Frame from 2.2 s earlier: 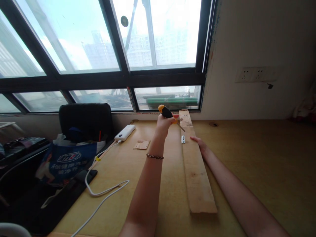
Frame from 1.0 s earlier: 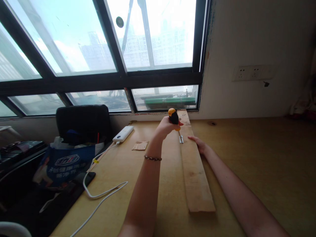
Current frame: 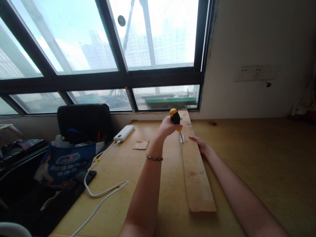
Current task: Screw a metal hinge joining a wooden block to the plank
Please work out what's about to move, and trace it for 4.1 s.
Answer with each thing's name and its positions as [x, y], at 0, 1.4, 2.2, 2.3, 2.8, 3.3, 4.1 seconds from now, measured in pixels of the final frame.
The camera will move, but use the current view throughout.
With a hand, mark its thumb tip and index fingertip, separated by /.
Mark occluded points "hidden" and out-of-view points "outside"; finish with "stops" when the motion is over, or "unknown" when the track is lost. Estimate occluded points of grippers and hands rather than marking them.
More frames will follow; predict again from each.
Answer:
left hand: [183, 126]/[181, 124] [178, 121]/[175, 120] [183, 123]/[176, 119] [182, 122]/[175, 118] [181, 126]/[175, 118] [177, 122]/[171, 115] [178, 123]/[173, 114]

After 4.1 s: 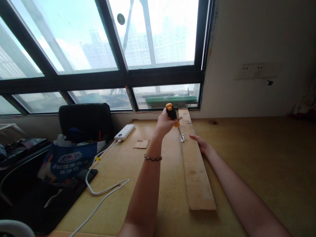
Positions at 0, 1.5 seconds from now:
left hand: [178, 122]/[173, 113] [178, 115]/[170, 114]

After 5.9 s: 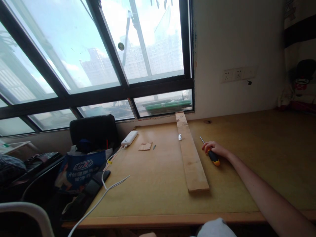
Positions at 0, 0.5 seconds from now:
right hand: [211, 151]/[207, 154] [210, 144]/[204, 143]

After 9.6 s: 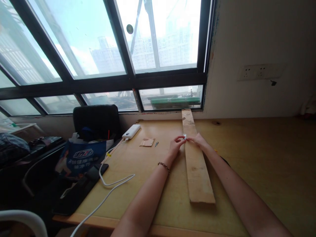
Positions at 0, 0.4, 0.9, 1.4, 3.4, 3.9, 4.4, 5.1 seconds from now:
small metal screw: hidden hidden hidden hidden [175, 143] [177, 148] [179, 154] [180, 158]
small metal screw: hidden [185, 139] [185, 139] [185, 139] [177, 144] [179, 151] [181, 160] [181, 160]
left hand: [186, 140]/[185, 138] [186, 140]/[186, 138] [186, 140]/[186, 138] [187, 140]/[186, 138] [176, 137]/[177, 138] [168, 136]/[169, 137] [169, 139]/[169, 134] [181, 159]/[181, 161]

